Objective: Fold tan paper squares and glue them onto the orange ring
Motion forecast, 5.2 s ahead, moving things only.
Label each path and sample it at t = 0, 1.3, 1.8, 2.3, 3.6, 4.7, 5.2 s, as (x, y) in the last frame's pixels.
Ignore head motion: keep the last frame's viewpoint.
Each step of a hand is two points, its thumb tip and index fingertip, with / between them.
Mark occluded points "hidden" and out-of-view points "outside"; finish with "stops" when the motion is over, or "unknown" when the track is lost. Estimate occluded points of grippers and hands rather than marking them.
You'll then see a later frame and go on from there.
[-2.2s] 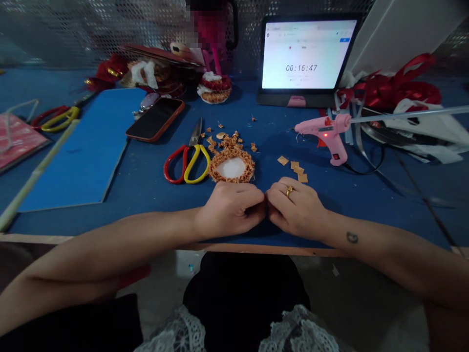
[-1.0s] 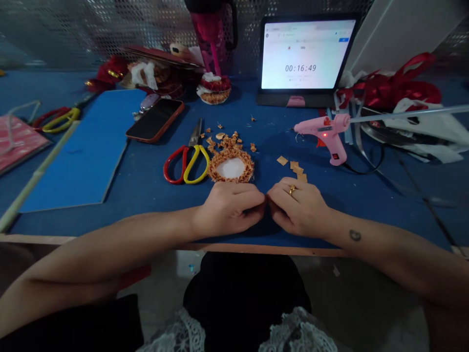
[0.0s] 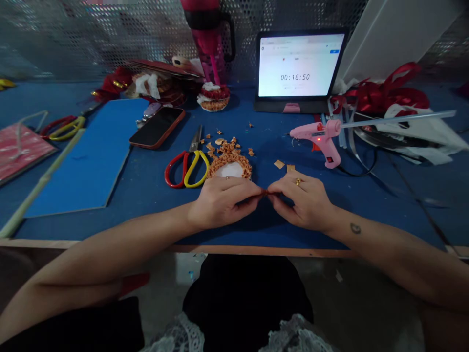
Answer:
pink hot glue gun: (320, 136) (321, 134) (322, 159) (317, 164) (317, 165) (317, 167) (332, 130)
small folded tan paper piece: (265, 193) (258, 181) (252, 170) (252, 174) (252, 175) (254, 174) (256, 177)
left hand: (259, 196)/(262, 194) (252, 185)/(254, 184) (247, 175)/(247, 175) (246, 176)/(248, 177) (248, 177)/(249, 177) (249, 177)/(252, 179) (251, 179)/(253, 180)
right hand: (273, 197)/(269, 194) (313, 149)/(317, 152) (316, 180)/(306, 174) (311, 186)/(303, 180) (311, 186)/(302, 175) (313, 189)/(303, 174) (324, 146)/(320, 151)

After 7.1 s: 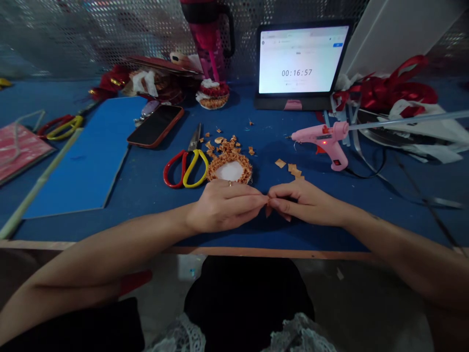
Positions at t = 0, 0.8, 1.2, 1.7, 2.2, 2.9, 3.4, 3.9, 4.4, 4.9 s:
small folded tan paper piece: (267, 200) (269, 201) (268, 199) (265, 195) (243, 165) (218, 132) hidden hidden hidden hidden
tan paper square: (280, 163) (280, 163) (280, 163) (280, 163) (280, 163) (280, 163) (279, 164) (279, 165) (269, 195) (275, 185)
left hand: (261, 208)/(267, 202) (263, 204)/(271, 203) (263, 203)/(270, 203) (261, 197)/(264, 197) (259, 204)/(259, 209) (216, 132)/(208, 137) (203, 128)/(207, 129) (212, 128)/(204, 114) (175, 116)/(185, 107) (213, 134)/(202, 98)
right hand: (272, 205)/(271, 216) (273, 205)/(270, 218) (272, 203)/(270, 216) (271, 202)/(270, 197) (270, 207)/(274, 207) (300, 167)/(316, 180) (286, 167)/(286, 161) (285, 164)/(285, 165) (278, 193)/(274, 194) (282, 183)/(282, 182)

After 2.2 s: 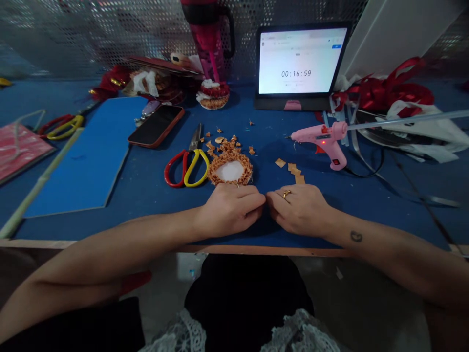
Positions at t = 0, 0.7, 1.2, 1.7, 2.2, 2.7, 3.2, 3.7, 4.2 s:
small folded tan paper piece: (244, 164) (219, 131) hidden hidden hidden hidden hidden hidden hidden
tan paper square: (281, 162) (281, 162) (279, 163) (279, 164) (269, 193) (275, 183) (273, 193) stops
left hand: (260, 203)/(260, 207) (217, 132)/(209, 136) (204, 127)/(208, 129) (213, 128)/(205, 114) (177, 116)/(187, 106) (215, 133)/(204, 97) (265, 246)/(270, 243) (265, 226)/(275, 210) (272, 239)/(279, 208)
right hand: (271, 205)/(274, 205) (300, 166)/(316, 178) (286, 166)/(286, 160) (285, 163)/(285, 164) (278, 191)/(274, 193) (281, 181)/(281, 181) (275, 196)/(279, 196) (304, 174)/(309, 177) (338, 152)/(343, 142)

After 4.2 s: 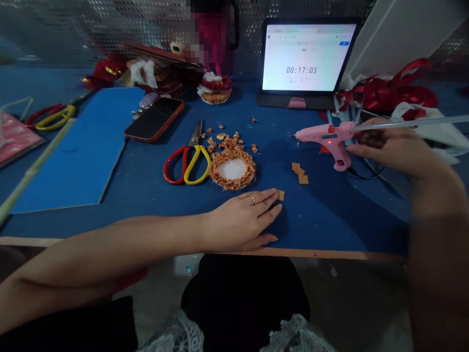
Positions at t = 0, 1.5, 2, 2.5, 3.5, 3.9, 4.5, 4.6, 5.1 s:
pink hot glue gun: (330, 136) hidden (330, 178) (335, 175) (333, 180) (327, 178) (333, 174) (350, 159) (326, 133)

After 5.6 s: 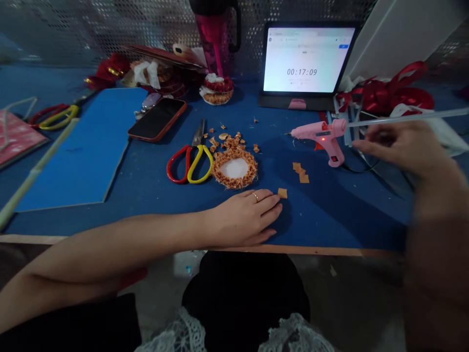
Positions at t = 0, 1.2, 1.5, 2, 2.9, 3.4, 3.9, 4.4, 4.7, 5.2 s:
tan paper square: (282, 194) (281, 196) (280, 203) (280, 206) (279, 198) (278, 197) (278, 199) (278, 201) (278, 201) (276, 196)
left hand: (275, 232)/(283, 208) (270, 205)/(270, 199) (273, 206)/(274, 203) (271, 211)/(278, 206) (271, 205)/(274, 203) (271, 207)/(275, 204) (271, 206)/(275, 204) (269, 202)/(276, 200) (268, 203)/(278, 200) (264, 205)/(279, 197)
right hand: (347, 150)/(362, 147) (298, 197)/(291, 197) (302, 208)/(293, 211) (301, 209)/(293, 214) (286, 198)/(282, 196) (285, 200)/(281, 196) (285, 200)/(281, 199) (284, 202)/(281, 203) (284, 203)/(279, 203) (280, 210)/(271, 205)

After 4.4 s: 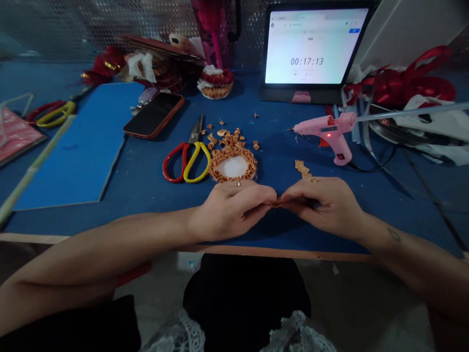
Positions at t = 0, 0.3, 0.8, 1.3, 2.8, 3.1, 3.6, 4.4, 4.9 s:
tan paper square: (278, 203) (278, 203) (276, 198) (274, 193) hidden hidden hidden (275, 200) (244, 155)
left hand: (268, 204)/(276, 202) (267, 205)/(278, 203) (262, 207)/(279, 199) (264, 199)/(274, 189) (266, 211)/(264, 215) (267, 208)/(268, 208) (265, 210)/(266, 212) (266, 204)/(272, 204) (265, 208)/(268, 211)
right hand: (284, 204)/(281, 205) (285, 205)/(280, 205) (280, 212)/(271, 206) (281, 202)/(277, 196) (278, 210)/(282, 216) (280, 208)/(280, 211) (277, 210)/(280, 214) (281, 205)/(279, 205) (282, 211)/(281, 214)

